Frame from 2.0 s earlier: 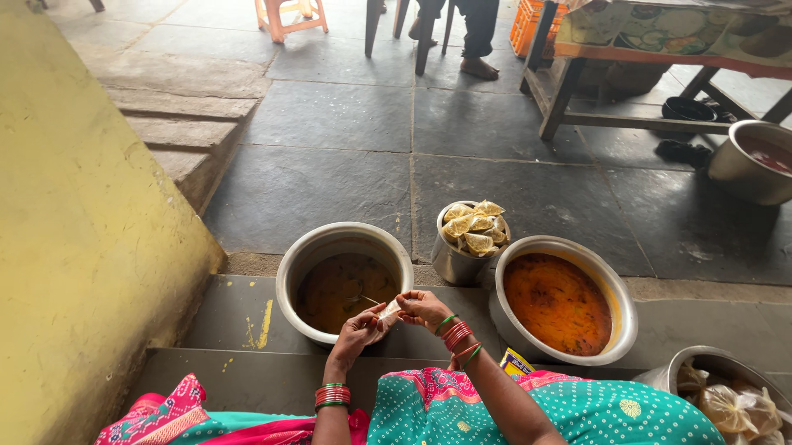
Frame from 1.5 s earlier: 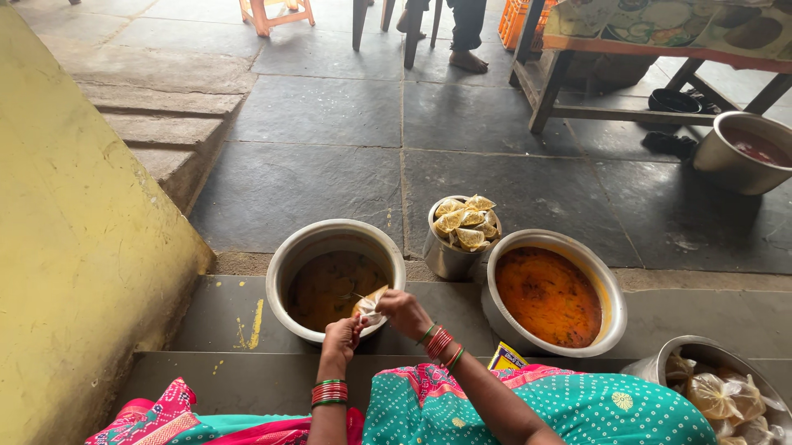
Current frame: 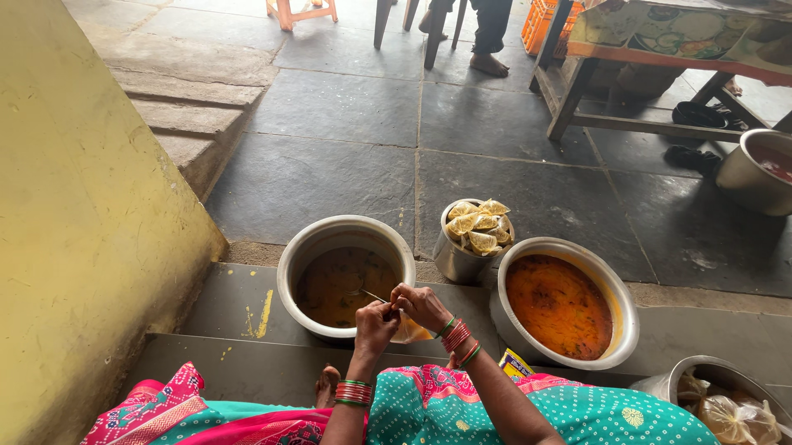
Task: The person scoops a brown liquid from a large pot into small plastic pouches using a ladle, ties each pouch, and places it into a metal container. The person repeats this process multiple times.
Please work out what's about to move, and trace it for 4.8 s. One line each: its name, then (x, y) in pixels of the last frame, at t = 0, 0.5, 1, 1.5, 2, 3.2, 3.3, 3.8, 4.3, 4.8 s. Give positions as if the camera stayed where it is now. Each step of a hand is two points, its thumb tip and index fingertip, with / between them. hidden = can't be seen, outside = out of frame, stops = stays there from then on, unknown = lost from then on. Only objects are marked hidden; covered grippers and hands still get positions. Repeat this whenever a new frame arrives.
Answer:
knotted plastic pouch of brown curry: (410, 328) (412, 322) (396, 313) (386, 306) (411, 302) (407, 322) (411, 318) (391, 322) (384, 324) (412, 301)
left hand: (398, 311)/(398, 306) (402, 310)/(400, 296) (396, 311)/(400, 312) (389, 303)/(395, 303) (409, 310)/(407, 314) (403, 313)/(401, 304) (404, 316)/(402, 302) (393, 312)/(396, 313) (375, 311)/(374, 308) (368, 294)/(371, 289)
right hand: (394, 298)/(395, 296) (393, 303)/(392, 302) (392, 316)/(387, 304) (390, 310)/(388, 305) (422, 288)/(419, 287) (407, 298)/(405, 297) (406, 299)/(405, 299) (398, 319)/(394, 303) (388, 321)/(387, 314) (422, 291)/(424, 287)

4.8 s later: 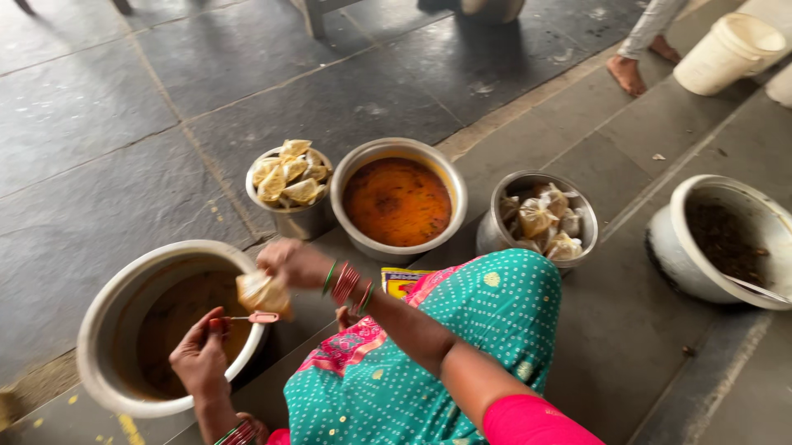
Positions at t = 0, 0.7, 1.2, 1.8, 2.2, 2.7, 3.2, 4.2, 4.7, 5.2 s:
knotted plastic pouch of brown curry: (264, 294) (535, 211) hidden hidden hidden hidden hidden hidden hidden hidden
yellow and red Janatha packet: (403, 284) (403, 284) (399, 295) (400, 295) (407, 289) (415, 281) (422, 286) (435, 293) stops
left hand: (218, 319)/(218, 311) (268, 313)/(269, 309) (408, 376)/(398, 382) (415, 383)/(409, 384) (413, 380)/(409, 380) (408, 387)/(394, 389) (382, 370)/(379, 375) (278, 390)/(263, 400) (296, 429)/(277, 444) (317, 419)/(280, 441)
right hand: (269, 276)/(268, 271) (397, 191)/(403, 182) (392, 293)/(404, 265) (394, 293)/(412, 262) (429, 246)/(447, 241) (374, 201)/(381, 181) (477, 215)/(465, 205) (407, 354)/(414, 323) (408, 345)/(423, 308) (403, 334)/(411, 322)

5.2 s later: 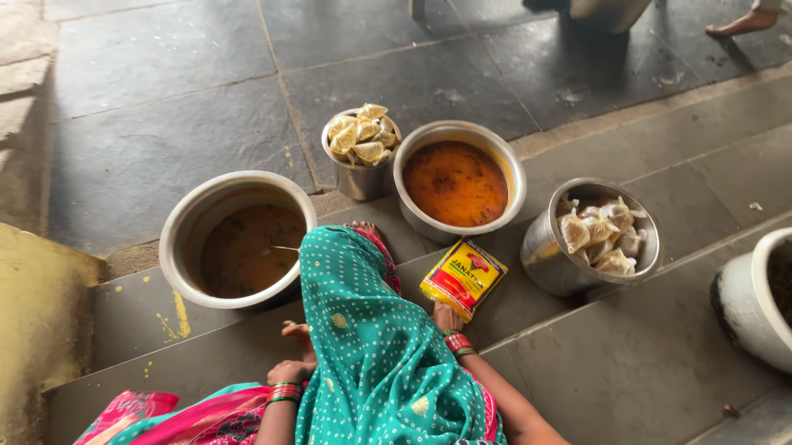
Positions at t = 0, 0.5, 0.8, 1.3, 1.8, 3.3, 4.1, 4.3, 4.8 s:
small clear plastic pouch: hidden hidden hidden (430, 306) (423, 272) (260, 284) (255, 290) (256, 294) (267, 285)
left hand: (328, 359)/(292, 368) (326, 371)/(314, 371) (326, 376)/(316, 370) (330, 346)/(325, 347) (269, 300)/(266, 297) (252, 300)/(251, 301) (246, 303)/(243, 294) (242, 299)/(240, 294) (252, 304)/(244, 300)
right hand: (423, 311)/(434, 302) (448, 317)/(454, 305) (443, 313)/(449, 304) (437, 316)/(439, 312) (431, 252)/(434, 252) (254, 306)/(264, 299) (251, 300)/(252, 280) (267, 290)/(255, 277) (294, 268)/(293, 258)

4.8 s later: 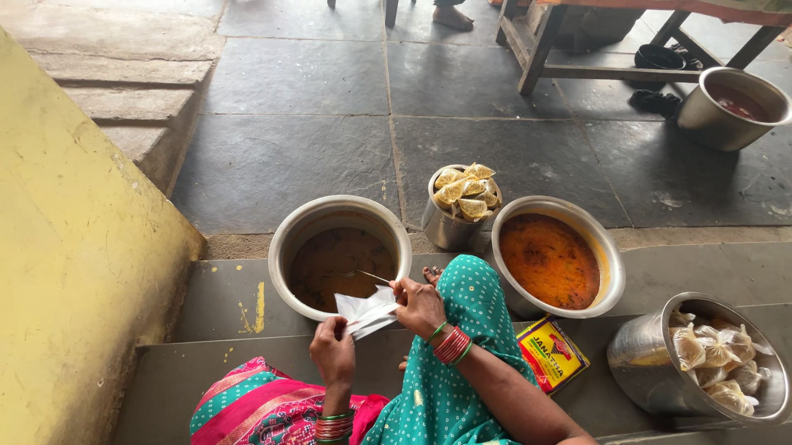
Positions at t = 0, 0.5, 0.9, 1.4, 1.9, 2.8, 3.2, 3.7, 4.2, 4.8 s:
small clear plastic pouch: (366, 313) (375, 312) (372, 321) (376, 319) (341, 312) (291, 311) (289, 306) (292, 305) (293, 307) (288, 309)
left hand: (347, 327)/(341, 320) (337, 317)/(341, 306) (354, 322)/(346, 309) (346, 330)/(362, 320) (324, 324)/(328, 310) (253, 309)/(278, 304) (250, 296)/(279, 292) (243, 302)/(276, 293) (247, 334)/(276, 310) (248, 324)/(274, 313)
right hand: (396, 304)/(397, 294) (407, 282)/(405, 279) (391, 313)/(397, 290) (389, 318)/(393, 292) (528, 253)/(546, 176) (578, 345)/(678, 256) (445, 306)/(540, 297) (467, 305)/(577, 252) (398, 263)/(411, 223) (384, 288)/(395, 277)

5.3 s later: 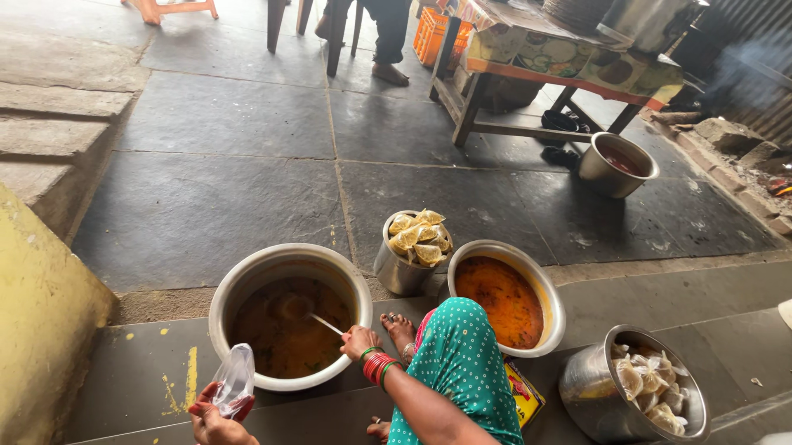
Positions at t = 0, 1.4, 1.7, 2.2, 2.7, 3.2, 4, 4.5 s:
steel ladle with pink handle: (328, 325) (341, 320) (318, 339) (306, 347) (347, 339) (347, 343) (333, 334) (344, 330)
small clear plastic pouch: (234, 378) (231, 374) (229, 374) (226, 369) (250, 350) (278, 348) (275, 343) (270, 343)
left hand: (186, 405)/(216, 386) (194, 393)/(212, 379) (195, 395)/(211, 383) (205, 383)/(210, 375) (264, 359)/(237, 349) (290, 359)/(264, 342) (286, 352)/(257, 338) (281, 354)/(252, 337)
right hand: (342, 347)/(349, 338) (356, 329)/(358, 333) (334, 354)/(335, 350) (340, 370)/(334, 360) (401, 374)/(390, 364) (399, 390)/(394, 364) (405, 382)/(384, 357) (361, 372)/(368, 354)

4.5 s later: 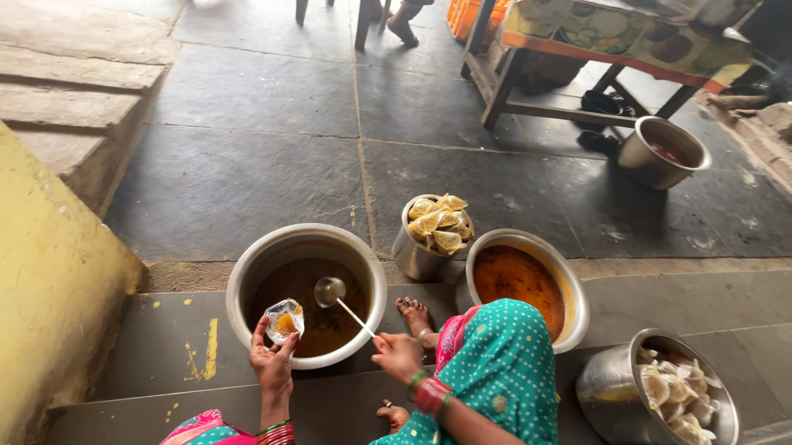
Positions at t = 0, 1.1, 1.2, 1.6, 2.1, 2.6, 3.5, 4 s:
steel ladle with pink handle: (355, 316) (338, 323) stops
small clear plastic pouch: (285, 321) (322, 338) (329, 345) (330, 351) (329, 352) (332, 354) (356, 435) (317, 333)
left hand: (295, 333)/(267, 314) (325, 355)/(310, 324) (332, 359)/(318, 326) (313, 357)/(313, 343) (300, 359)/(305, 350) (311, 357)/(308, 350) (322, 425)/(328, 421) (310, 377)/(318, 375)
right hand: (372, 356)/(380, 339) (349, 318)/(347, 310) (347, 322)/(346, 318) (347, 323)/(347, 322) (343, 315)/(350, 316) (347, 319)/(352, 317) (385, 406)/(379, 407) (358, 353)/(363, 364)

